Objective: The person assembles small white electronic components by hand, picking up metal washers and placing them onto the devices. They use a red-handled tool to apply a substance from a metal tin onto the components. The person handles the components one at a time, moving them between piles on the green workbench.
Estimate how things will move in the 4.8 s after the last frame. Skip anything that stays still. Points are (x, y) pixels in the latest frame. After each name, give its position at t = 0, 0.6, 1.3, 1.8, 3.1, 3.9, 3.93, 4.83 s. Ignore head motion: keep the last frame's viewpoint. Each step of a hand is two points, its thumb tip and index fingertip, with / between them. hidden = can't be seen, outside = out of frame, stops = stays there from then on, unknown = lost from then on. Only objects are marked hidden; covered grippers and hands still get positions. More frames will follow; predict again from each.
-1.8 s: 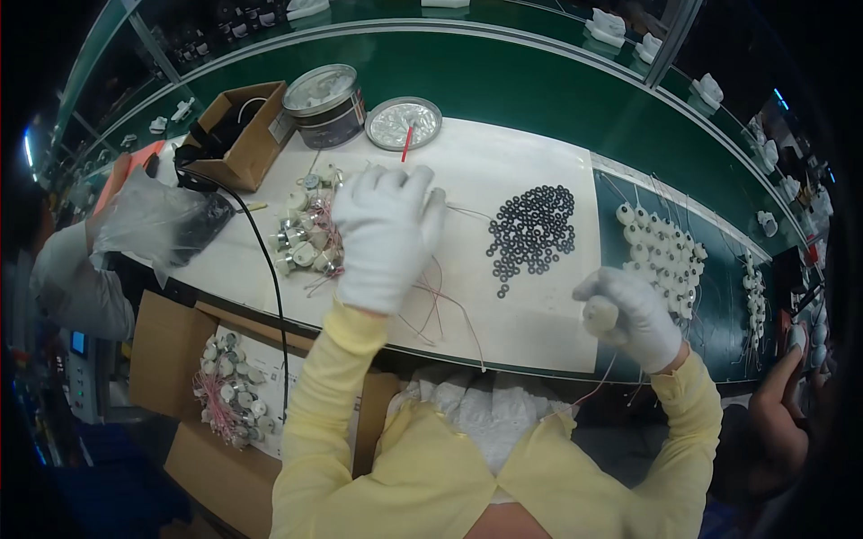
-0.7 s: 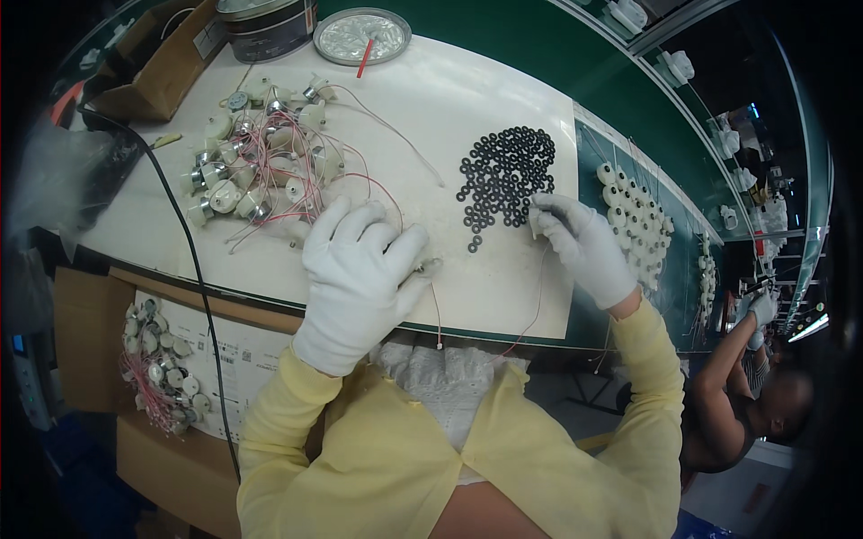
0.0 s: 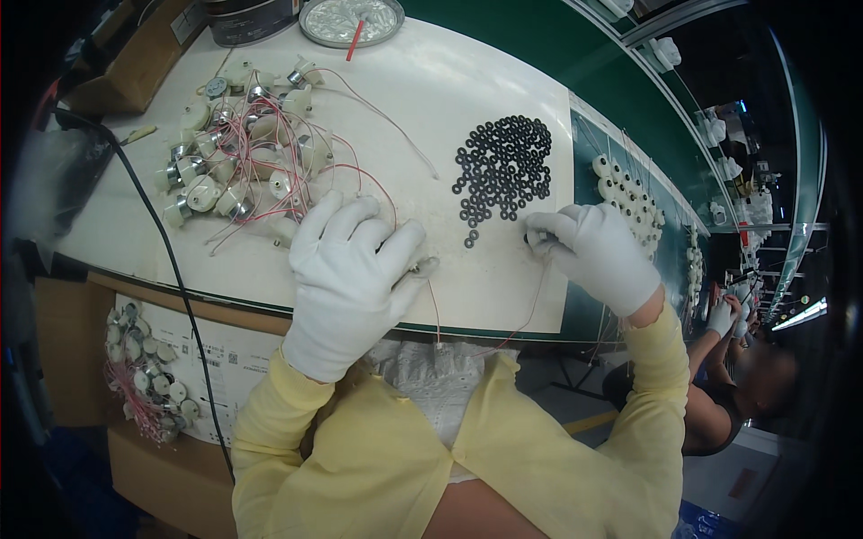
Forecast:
small white motor with pink wires: (539, 240) (551, 241) (554, 273) (673, 231) hidden hidden hidden hidden
small white motor with pink wires: (422, 267) (427, 265) (433, 268) (431, 265) (485, 302) (553, 258) (549, 257) (511, 234)
small white motor with pink wires: (305, 73) (305, 73) (305, 73) (305, 73) (305, 73) hidden hidden (434, 256)
left hand: (419, 265)/(412, 234) (413, 263)/(415, 229) (396, 257)/(403, 230) (381, 250)/(393, 228) (393, 270)/(424, 246) (320, 58)/(292, 66) (327, 64)/(301, 69) (427, 251)/(431, 221)
right hand: (542, 245)/(534, 223) (544, 247)/(544, 230) (545, 286)/(553, 254) (670, 239)/(669, 218) (687, 223)/(699, 195) (526, 256)/(527, 243) (526, 255)/(529, 239) (510, 241)/(500, 211)

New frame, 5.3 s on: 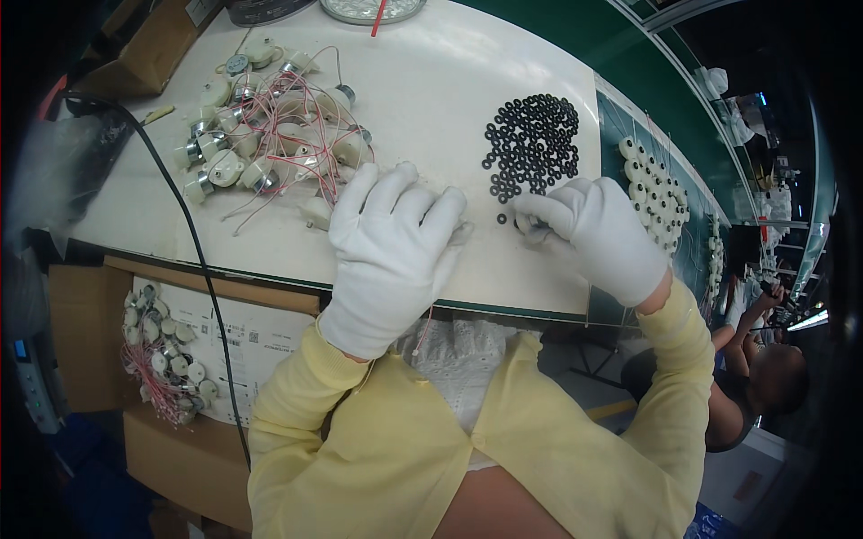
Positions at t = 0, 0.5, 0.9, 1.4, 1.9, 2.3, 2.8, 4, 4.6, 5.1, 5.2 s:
small white motor with pink wires: (534, 226) (531, 234) (628, 242) (628, 242) (628, 242) (628, 242) (628, 242) (628, 242) hidden hidden hidden
small white motor with pink wires: (460, 232) (458, 232) (448, 231) (428, 226) (639, 351) (581, 293) (618, 268) (397, 138) (339, 106) stops
red-handled brush: (379, 16) (379, 16) (379, 16) (379, 16) (379, 16) (379, 16) (379, 16) (379, 16) (387, 19) outside outside
left hand: (456, 230)/(460, 196) (448, 229)/(458, 196) (436, 227)/(451, 196) (424, 219)/(446, 193) (510, 303)/(529, 288) (450, 232)/(482, 206) (313, 210)/(319, 181) (313, 185)/(304, 150) (388, 192)/(384, 175) (386, 209)/(384, 181) (385, 211)/(383, 183)
right hand: (540, 230)/(528, 205) (545, 240)/(534, 214) (582, 312)/(575, 285) (578, 240)/(589, 232) (631, 338)/(596, 251) (600, 248)/(546, 231) (634, 239)/(603, 211) (401, 154)/(404, 115) (400, 32)/(386, 17) outside outside

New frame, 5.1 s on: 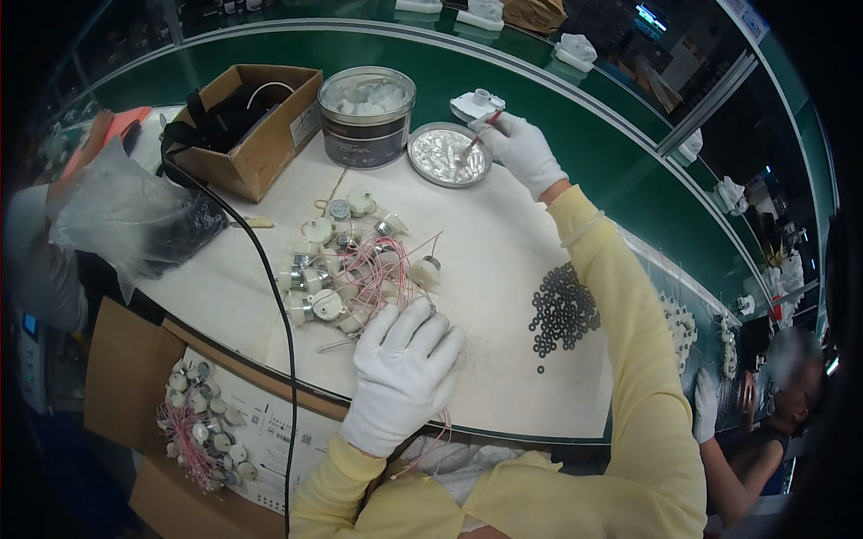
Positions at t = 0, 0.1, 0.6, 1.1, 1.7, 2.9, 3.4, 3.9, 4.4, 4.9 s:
red-handled brush: (479, 137) (485, 139) (479, 130) (486, 139) (497, 138) (495, 139) (489, 149) (496, 153) (483, 157) (486, 153)
right hand: (476, 130)/(472, 126) (479, 132)/(477, 130) (473, 129)/(467, 135) (483, 132)/(479, 143) (497, 134)/(485, 142) (494, 135)/(481, 139) (487, 140)/(478, 153) (494, 143)/(486, 154) (495, 161)/(479, 160) (498, 154)/(486, 158)

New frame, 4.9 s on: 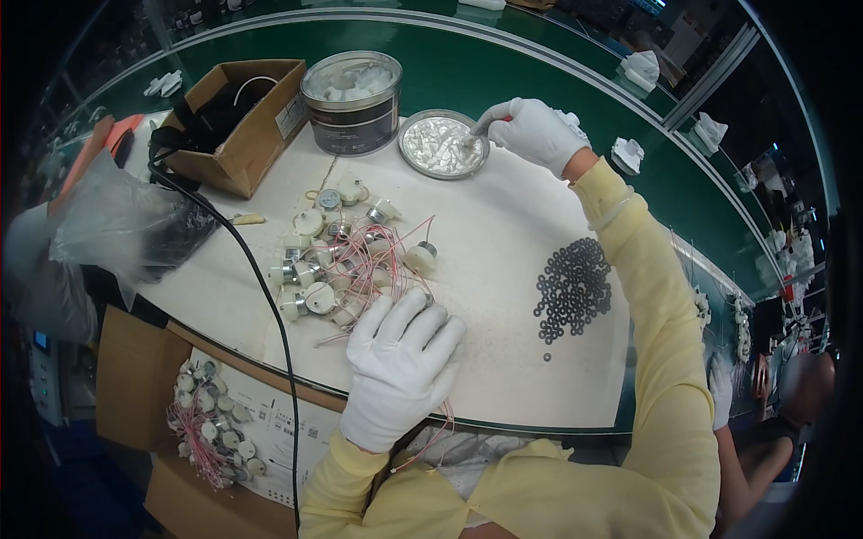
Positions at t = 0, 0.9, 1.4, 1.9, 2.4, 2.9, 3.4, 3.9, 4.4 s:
small white motor with pink wires: hidden hidden (406, 303) (383, 302) (367, 305) (361, 305) (370, 302) (370, 303) (380, 301)
red-handled brush: (481, 132) (527, 151) (716, 310) (694, 301) (683, 281) (677, 278) (675, 278) (676, 280) (690, 283)
left hand: (452, 349)/(456, 329) (449, 346)/(454, 328) (423, 344)/(431, 322) (386, 343)/(398, 319) (375, 349)/(379, 322) (369, 347)/(375, 322) (378, 347)/(384, 321) (381, 345)/(381, 321) (392, 343)/(391, 321)
right hand: (495, 132)/(483, 137) (561, 148)/(532, 149) (762, 297)/(730, 289) (724, 291)/(699, 297) (699, 277)/(688, 266) (688, 283)/(689, 247) (690, 279)/(690, 246) (693, 281)/(689, 250) (715, 269)/(691, 270)

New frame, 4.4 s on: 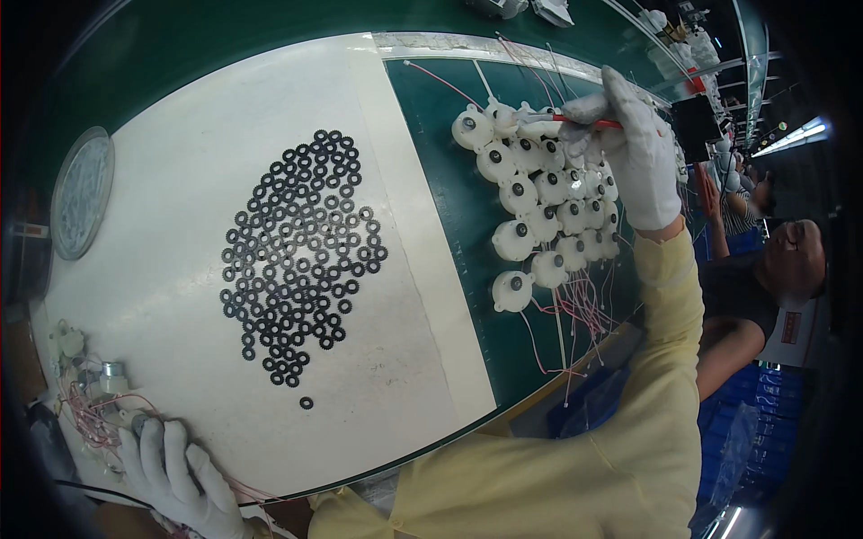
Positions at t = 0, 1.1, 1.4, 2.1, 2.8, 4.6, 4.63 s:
red-handled brush: (566, 119) (559, 114) (553, 116) (581, 123) (585, 126) (607, 118) (604, 118)
right hand: (612, 84)/(561, 94) (596, 89)/(560, 84) (583, 105)/(557, 65) (619, 94)/(575, 107) (625, 100)/(581, 117) (624, 104)/(596, 98) (618, 103)/(591, 100)

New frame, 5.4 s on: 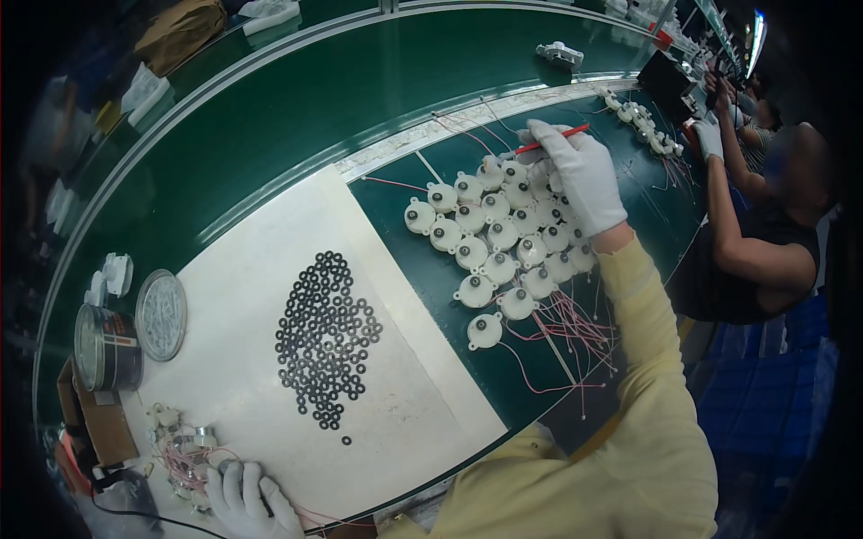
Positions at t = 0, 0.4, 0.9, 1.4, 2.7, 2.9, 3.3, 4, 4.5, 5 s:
red-handled brush: (539, 144) (536, 145) (537, 147) (546, 145) (554, 151) (558, 153) (571, 141) (567, 145) (586, 134) (586, 139)
right hand: (536, 123)/(522, 139) (532, 125)/(519, 141) (531, 128)/(520, 145) (540, 128)/(527, 141) (546, 134)/(534, 146) (552, 134)/(539, 146) (568, 121)/(553, 132) (564, 126)/(550, 138) (586, 116)/(572, 128) (585, 119)/(571, 130)

